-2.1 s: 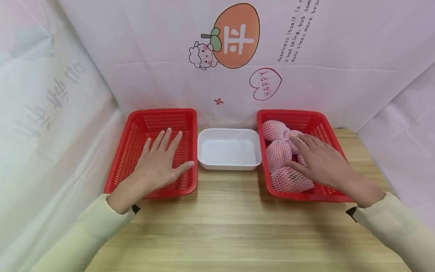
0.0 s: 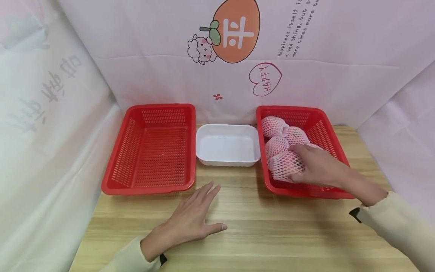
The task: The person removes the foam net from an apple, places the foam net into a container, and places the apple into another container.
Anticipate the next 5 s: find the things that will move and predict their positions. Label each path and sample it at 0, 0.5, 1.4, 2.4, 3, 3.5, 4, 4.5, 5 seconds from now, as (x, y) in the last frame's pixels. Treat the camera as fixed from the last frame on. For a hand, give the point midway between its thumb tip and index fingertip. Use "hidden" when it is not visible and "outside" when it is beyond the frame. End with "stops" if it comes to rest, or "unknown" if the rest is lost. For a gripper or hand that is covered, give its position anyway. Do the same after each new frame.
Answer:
red apple: (289, 165) (268, 179) (232, 210) (234, 209) (235, 209) (233, 209) (230, 206) (226, 203) (222, 202)
white foam net: (286, 165) (264, 179) (229, 210) (232, 210) (234, 210) (234, 210) (233, 208) (231, 205) (230, 204)
left hand: (227, 205) (225, 202) (215, 205) (212, 207) (220, 209) (224, 210) (223, 207) (226, 204) (222, 202)
right hand: (293, 165) (269, 176) (235, 208) (242, 208) (244, 209) (243, 209) (242, 208) (243, 204) (245, 203)

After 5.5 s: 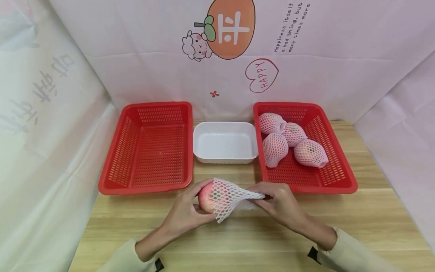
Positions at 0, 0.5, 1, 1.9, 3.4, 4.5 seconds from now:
red apple: (214, 198) (195, 187) (160, 129) (172, 124) (176, 130) hidden
white foam net: (231, 198) (248, 168) (240, 131) (230, 141) (236, 138) (236, 138)
left hand: (220, 198) (203, 187) (169, 128) (176, 123) (174, 118) (201, 131)
right hand: (251, 197) (267, 166) (254, 126) (239, 129) (245, 125) (275, 144)

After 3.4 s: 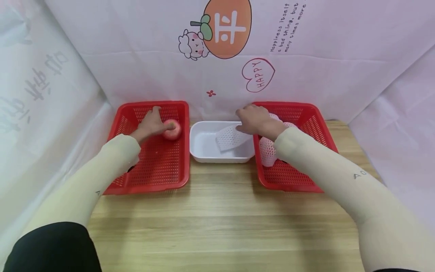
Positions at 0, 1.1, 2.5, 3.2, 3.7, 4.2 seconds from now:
red apple: (268, 150) (268, 150) (271, 151) (276, 148) (272, 144) (249, 162)
white foam net: (268, 152) (268, 152) (270, 155) (273, 151) (268, 146) (245, 165)
left hand: (171, 117) (197, 130) (228, 198) (221, 197) (218, 199) (214, 198)
right hand: (242, 124) (271, 143) (275, 153) (282, 151) (277, 148) (251, 165)

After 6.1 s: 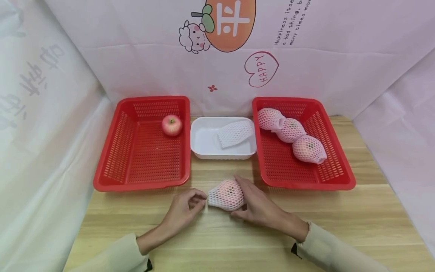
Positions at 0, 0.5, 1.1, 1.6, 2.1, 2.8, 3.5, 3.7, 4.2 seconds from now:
red apple: (230, 194) (231, 194) (230, 195) (224, 197) (220, 197) (219, 188) (210, 180) (206, 176) (189, 161)
white foam net: (227, 195) (228, 195) (226, 198) (224, 199) (221, 201) (220, 191) (222, 181) (223, 177) (236, 161)
left hand: (210, 200) (216, 197) (223, 199) (226, 200) (224, 199) (219, 189) (210, 179) (208, 177) (190, 162)
right hand: (237, 194) (236, 195) (235, 195) (233, 197) (236, 200) (242, 189) (246, 180) (247, 178) (257, 159)

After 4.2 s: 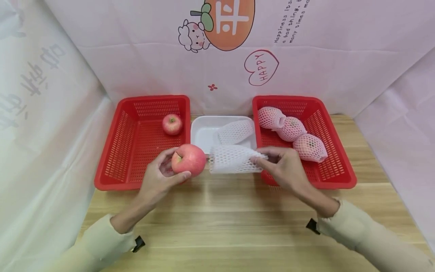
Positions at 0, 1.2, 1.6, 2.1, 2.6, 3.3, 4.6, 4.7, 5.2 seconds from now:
red apple: (189, 160) (164, 141) (169, 142) stops
white foam net: (236, 159) (217, 135) (218, 140) stops
left hand: (190, 161) (170, 140) (175, 142) (178, 144) (179, 142) (168, 128) (196, 144) (199, 149) (212, 169)
right hand: (257, 158) (228, 126) (228, 133) (234, 132) (238, 129) (263, 117) (309, 148) stops

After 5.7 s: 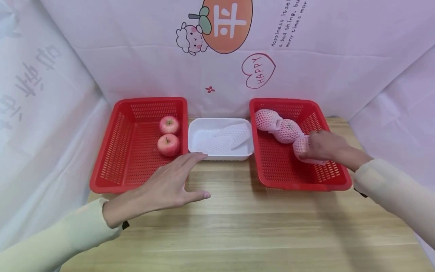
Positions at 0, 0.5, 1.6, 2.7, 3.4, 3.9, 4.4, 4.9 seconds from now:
red apple: (307, 148) (297, 144) (230, 185) (223, 201) stops
white foam net: (305, 150) (295, 144) (228, 185) (221, 201) (222, 203) stops
left hand: (213, 175) (215, 176) (215, 188) (211, 200) (207, 199) (207, 203) (210, 202) (214, 201)
right hand: (310, 151) (301, 146) (233, 186) (224, 199) (231, 200) (234, 201) stops

